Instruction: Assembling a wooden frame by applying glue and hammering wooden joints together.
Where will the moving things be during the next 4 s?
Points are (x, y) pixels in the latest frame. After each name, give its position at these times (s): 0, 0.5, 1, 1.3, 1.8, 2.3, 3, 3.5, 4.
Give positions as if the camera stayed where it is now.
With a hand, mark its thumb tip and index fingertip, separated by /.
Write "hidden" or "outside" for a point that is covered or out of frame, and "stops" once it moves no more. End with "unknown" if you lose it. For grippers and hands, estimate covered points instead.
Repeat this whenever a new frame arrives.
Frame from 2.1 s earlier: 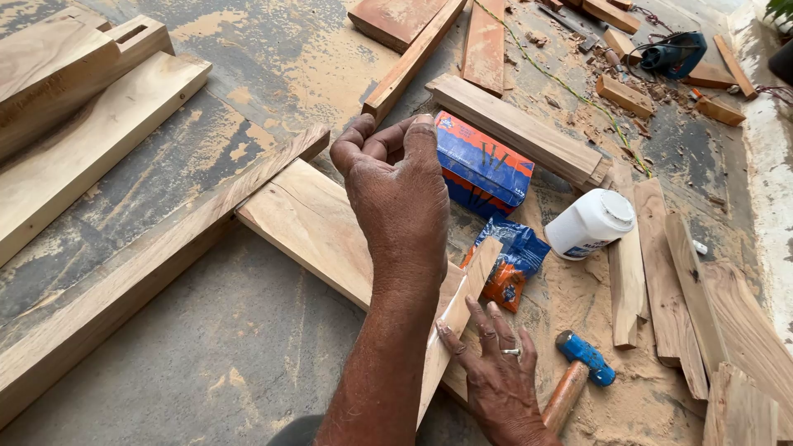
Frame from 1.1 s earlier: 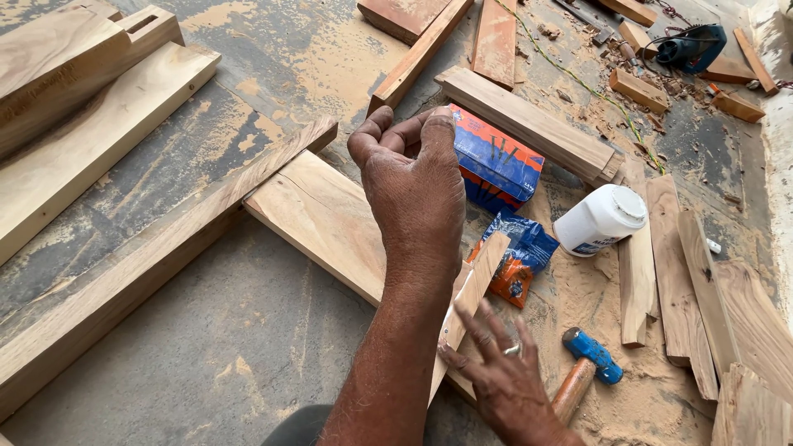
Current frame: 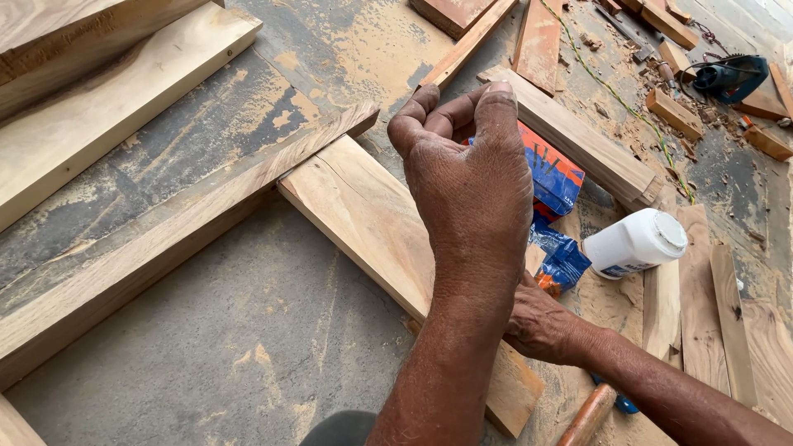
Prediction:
left hand: (500, 87)/(441, 90) (497, 93)/(448, 95) (513, 98)/(445, 91) (526, 105)/(460, 97) (527, 107)/(462, 99) (527, 106)/(463, 98) (532, 106)/(465, 98) (538, 111)/(470, 100) (543, 107)/(472, 99)
right hand: (486, 323)/(465, 312) (501, 292)/(472, 310) (552, 319)/(530, 309) (507, 375)/(485, 336) (515, 373)/(480, 340) (518, 363)/(480, 338) (499, 356)/(476, 337) (505, 382)/(474, 375) (514, 378)/(478, 336)

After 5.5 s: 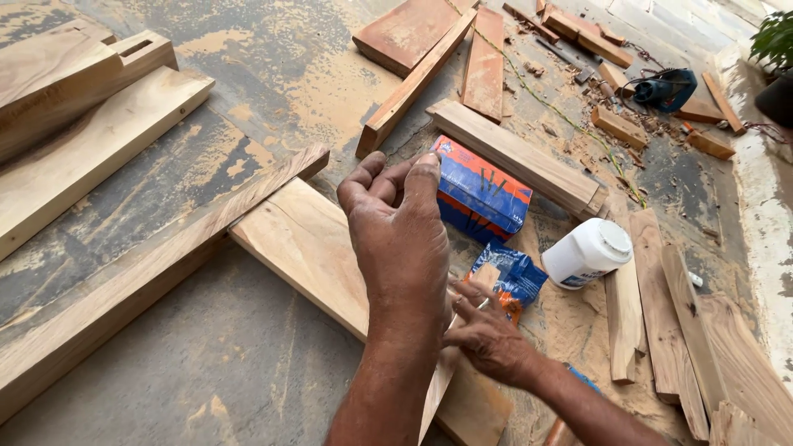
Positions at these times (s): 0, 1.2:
left hand: (424, 158)/(382, 153) (495, 202)/(457, 183)
right hand: (452, 331)/(429, 344) (542, 378)/(545, 359)

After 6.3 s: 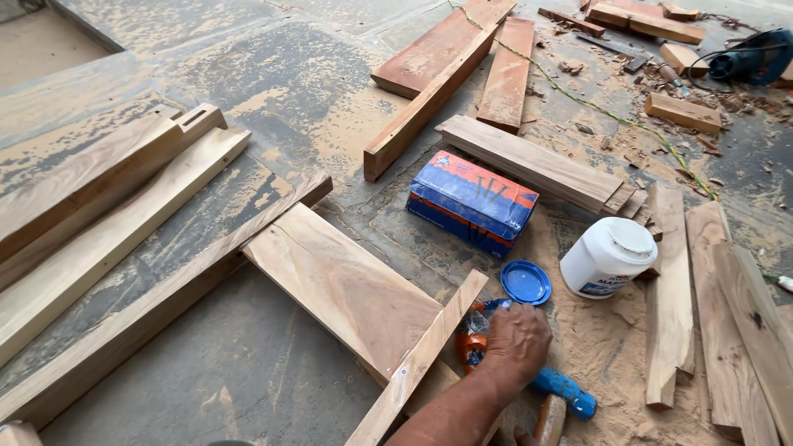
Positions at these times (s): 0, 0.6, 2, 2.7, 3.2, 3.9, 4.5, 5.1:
blue-headed hammer with wooden handle: hidden (557, 405) (554, 416) (581, 410) (531, 377) (465, 330) (476, 330) (568, 399)
left hand: (530, 335)/(528, 331) (484, 263)/(490, 263) (414, 311)/(413, 304) (416, 311)/(408, 290) (413, 312)/(404, 291) (413, 317)/(405, 293) (412, 317)/(406, 294) (411, 314)/(409, 288)

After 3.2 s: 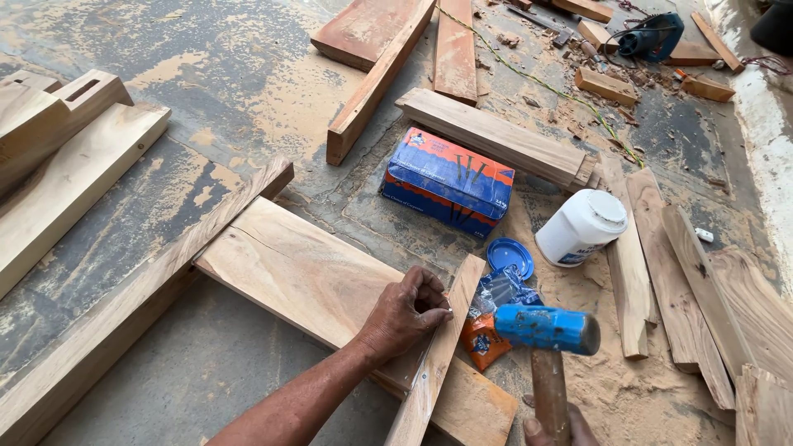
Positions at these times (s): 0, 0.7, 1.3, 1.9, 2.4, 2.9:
blue-headed hammer with wooden handle: (546, 357) (504, 326) (508, 322) (572, 369) (594, 398) (594, 398)
short flat wooden block: (472, 404) (472, 404) (472, 404) (472, 404) (472, 404) (484, 381)
left hand: (449, 314)/(435, 291) (450, 319)/(437, 293) (448, 319)/(437, 295) (443, 315)/(436, 287) outside/(381, 442) outside/(388, 415)
right hand: (525, 414)/(549, 396) (512, 383)/(533, 318) (518, 385)/(537, 332) (558, 411)/(574, 399) (460, 437)/(491, 360) (470, 417)/(508, 354)

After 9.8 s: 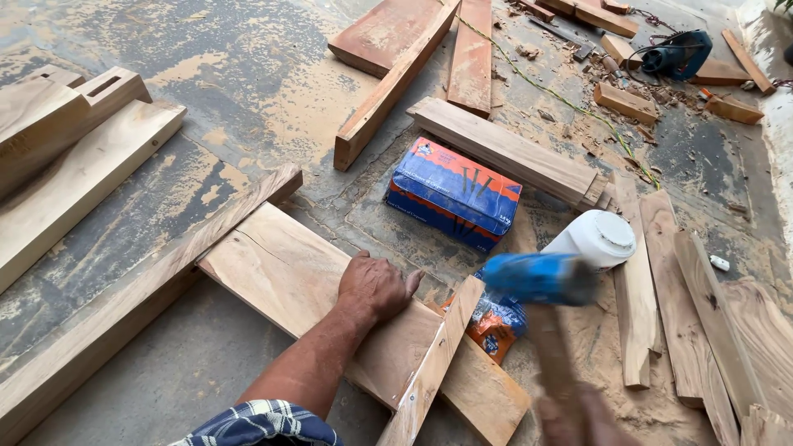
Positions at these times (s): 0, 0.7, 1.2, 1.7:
blue-headed hammer with wooden handle: (662, 295) (602, 307) (514, 325) (473, 351)

